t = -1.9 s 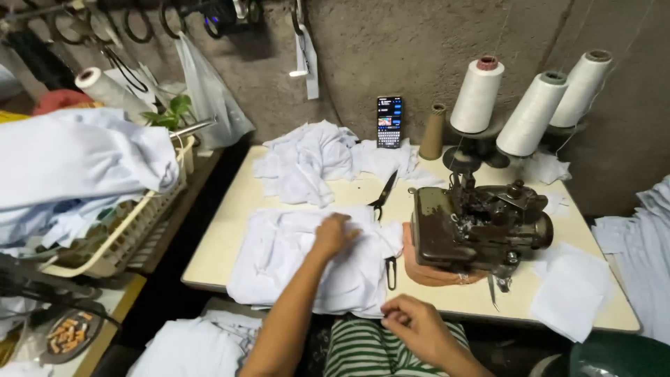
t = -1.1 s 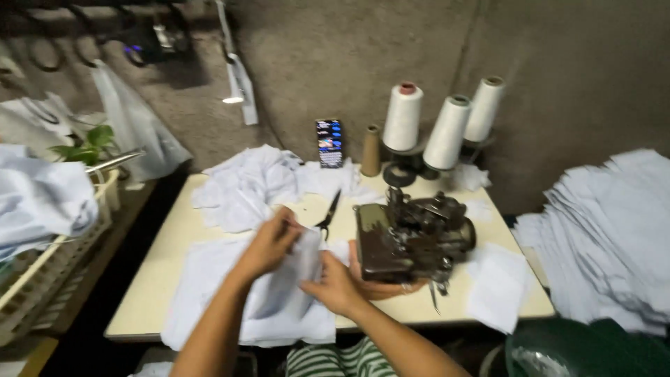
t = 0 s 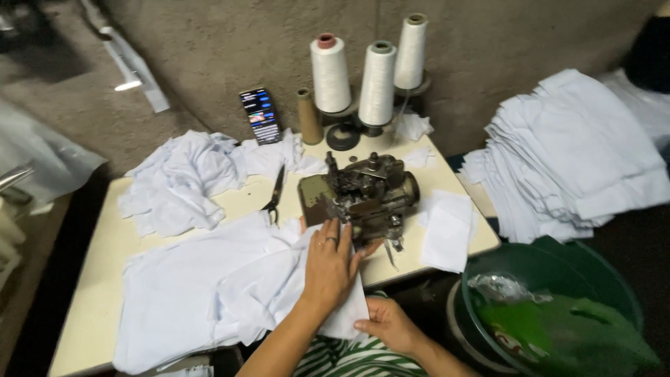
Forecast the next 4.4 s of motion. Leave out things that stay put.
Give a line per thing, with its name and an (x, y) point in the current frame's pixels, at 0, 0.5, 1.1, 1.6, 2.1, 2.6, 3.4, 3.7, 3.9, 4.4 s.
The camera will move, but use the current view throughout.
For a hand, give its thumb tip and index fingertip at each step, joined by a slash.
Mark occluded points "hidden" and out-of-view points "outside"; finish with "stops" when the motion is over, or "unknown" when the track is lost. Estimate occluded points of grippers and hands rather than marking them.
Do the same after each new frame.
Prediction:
white garment panel: (267, 288) (258, 284) (243, 298) (243, 298) (243, 298) (243, 298) (243, 298) (243, 298) (243, 298) (249, 291)
white fabric cuff strip: (447, 230) (446, 230) (380, 277) (327, 265) (357, 297) (346, 284) (354, 272) (350, 282) (352, 282) (352, 289)
left hand: (362, 250)/(348, 224) (385, 278)/(377, 250) (386, 270)/(390, 275) (298, 235)/(296, 232) (322, 247)/(322, 259) (310, 249)/(312, 244) (331, 221)/(332, 211) (336, 230)/(330, 223) (337, 228)/(331, 221) (332, 246)/(334, 241)
right hand: (354, 325)/(348, 317) (451, 226)/(450, 226) (378, 275)/(372, 253) (347, 289)/(338, 280) (388, 327)/(356, 311) (372, 319)/(378, 321) (371, 311)/(387, 320) (355, 323)/(354, 321) (358, 325)/(358, 325) (357, 333)/(359, 335)

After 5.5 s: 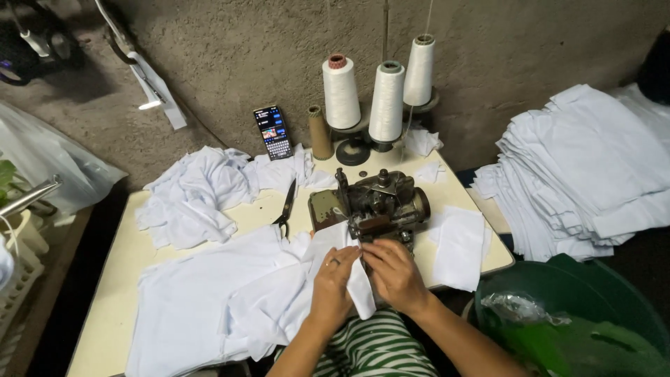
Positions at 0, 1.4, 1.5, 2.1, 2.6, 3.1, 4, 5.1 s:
white garment panel: (267, 293) (268, 287) (267, 286) (262, 290) (233, 301) (263, 306) hidden hidden
white fabric cuff strip: (356, 274) (341, 231) (337, 226) (332, 218) (324, 220) (379, 254) hidden hidden
small crumpled white fabric scrap: hidden hidden hidden hidden hidden (288, 257) (288, 257) (272, 268)
left hand: (352, 272)/(361, 250) (353, 269)/(361, 255) (356, 263)/(359, 254) (357, 256)/(358, 243) (325, 219)/(312, 201) (390, 284)/(389, 254) (263, 262)/(238, 244) (274, 321)/(275, 322)
right hand: (376, 263)/(363, 251) (374, 257)/(362, 252) (371, 261)/(363, 259) (387, 278)/(388, 260) (355, 321)/(350, 306) (336, 321)/(336, 313) (325, 331)/(318, 319) (280, 261)/(270, 258)

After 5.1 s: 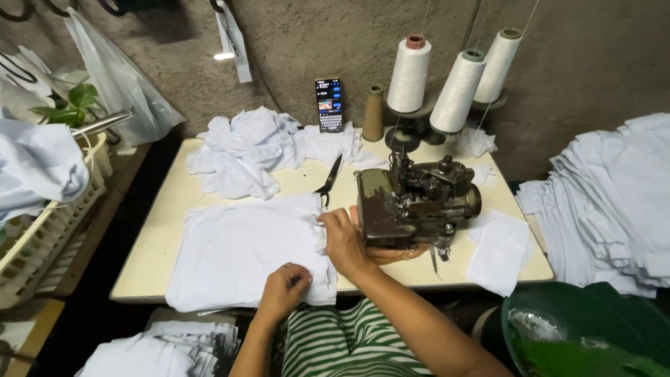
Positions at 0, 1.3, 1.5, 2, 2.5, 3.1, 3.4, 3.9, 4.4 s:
small crumpled white fabric scrap: (319, 228) (543, 192) (516, 174) (500, 186) stops
white garment panel: (249, 251) (254, 251) (252, 249) (254, 251) (256, 252) (262, 254) (263, 267) (295, 260) (294, 262)
left hand: (309, 279)/(310, 280) (306, 275)/(312, 270) (313, 278)/(311, 269) (310, 260)/(310, 266) (310, 264)/(307, 259) (274, 273)/(268, 268) (209, 209)/(202, 206) (404, 223)/(393, 217) (426, 255)/(415, 226)
right hand: (329, 223)/(320, 218) (559, 197)/(552, 186) (520, 191)/(508, 175) (412, 270)/(404, 258) (323, 266)/(325, 270) (326, 258)/(306, 244) (324, 280)/(318, 278) (385, 290)/(381, 275) (395, 302)/(394, 304)

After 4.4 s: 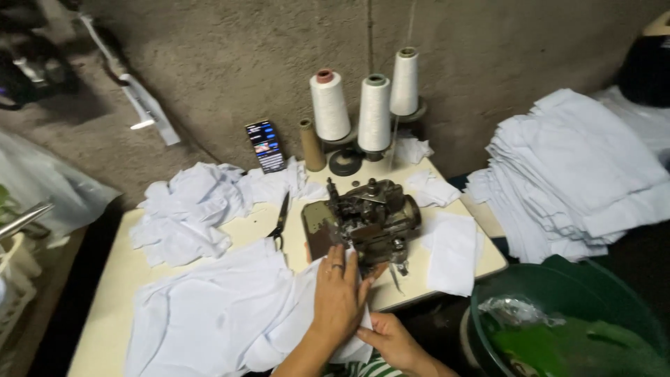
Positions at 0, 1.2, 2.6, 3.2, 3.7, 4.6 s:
white fabric cuff strip: (452, 254) (449, 251) (452, 252) (411, 283) (363, 303) (328, 307)
left hand: (369, 277)/(353, 251) (430, 270)/(428, 263) (428, 298)/(433, 289) (411, 320)/(344, 271) (326, 288)/(328, 288) (299, 265)/(294, 276)
right hand: (355, 331)/(354, 333) (461, 255)/(455, 253) (485, 229)/(485, 226) (401, 257)/(401, 268) (374, 280)/(358, 275) (354, 346)/(340, 328)

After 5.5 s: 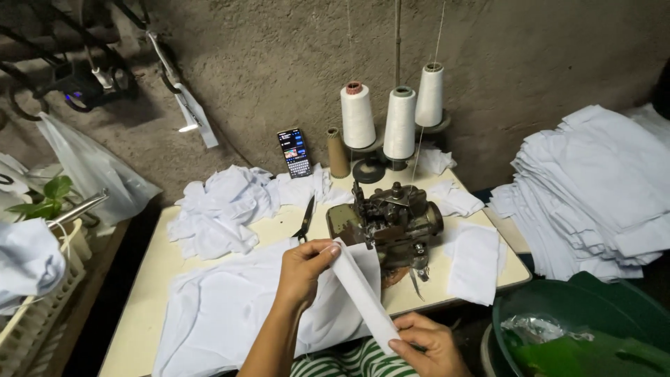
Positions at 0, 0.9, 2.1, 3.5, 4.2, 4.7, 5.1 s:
white garment panel: (256, 309) (256, 309) (274, 303) (269, 296) (268, 295) (252, 303) (241, 304)
white fabric cuff strip: (364, 296) (374, 304) (375, 301) (360, 247) (352, 230) (342, 224) hidden
left hand: (336, 250)/(336, 247) (356, 252)/(350, 242) (369, 289)/(377, 268) (363, 285)/(374, 263) (373, 264)/(374, 260) (358, 247)/(355, 241) (336, 248)/(340, 232)
right hand: (391, 343)/(389, 340) (390, 357)/(395, 365) (385, 344)/(383, 324) (390, 269)/(379, 262) (390, 268)/(380, 259) (402, 310)/(394, 280) (371, 318)/(369, 312)

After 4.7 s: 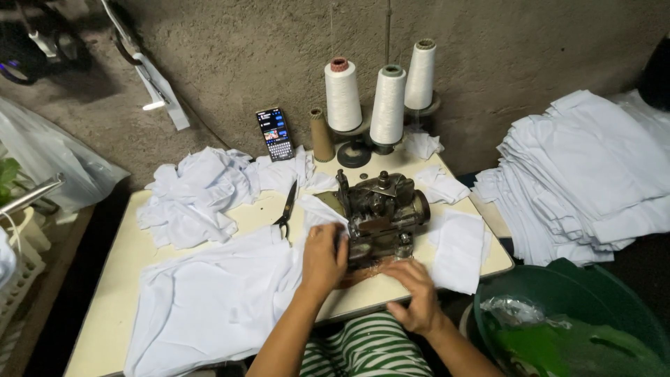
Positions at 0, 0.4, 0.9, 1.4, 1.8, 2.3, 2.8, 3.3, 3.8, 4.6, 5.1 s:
white garment panel: (230, 298) (219, 298) (229, 301) (222, 301) (215, 307) (232, 314) (247, 301) (250, 307) (248, 295) stops
left hand: (344, 237)/(341, 230) (320, 237)/(325, 221) (375, 261)/(373, 261) (247, 287)/(245, 290) (315, 314)/(305, 305) (183, 343)/(166, 306) (346, 243)/(331, 237) (373, 266)/(358, 238) (408, 284)/(409, 265) (443, 270)/(432, 251) (438, 265)/(436, 256)
right hand: (389, 305)/(381, 272) (357, 309)/(354, 303) (347, 308)/(344, 302) outside/(316, 359) (303, 335)/(292, 313) (302, 316)/(302, 316) (336, 313)/(330, 303) (361, 314)/(358, 318) (450, 277)/(449, 277) (449, 266)/(450, 266) (463, 248)/(459, 246)

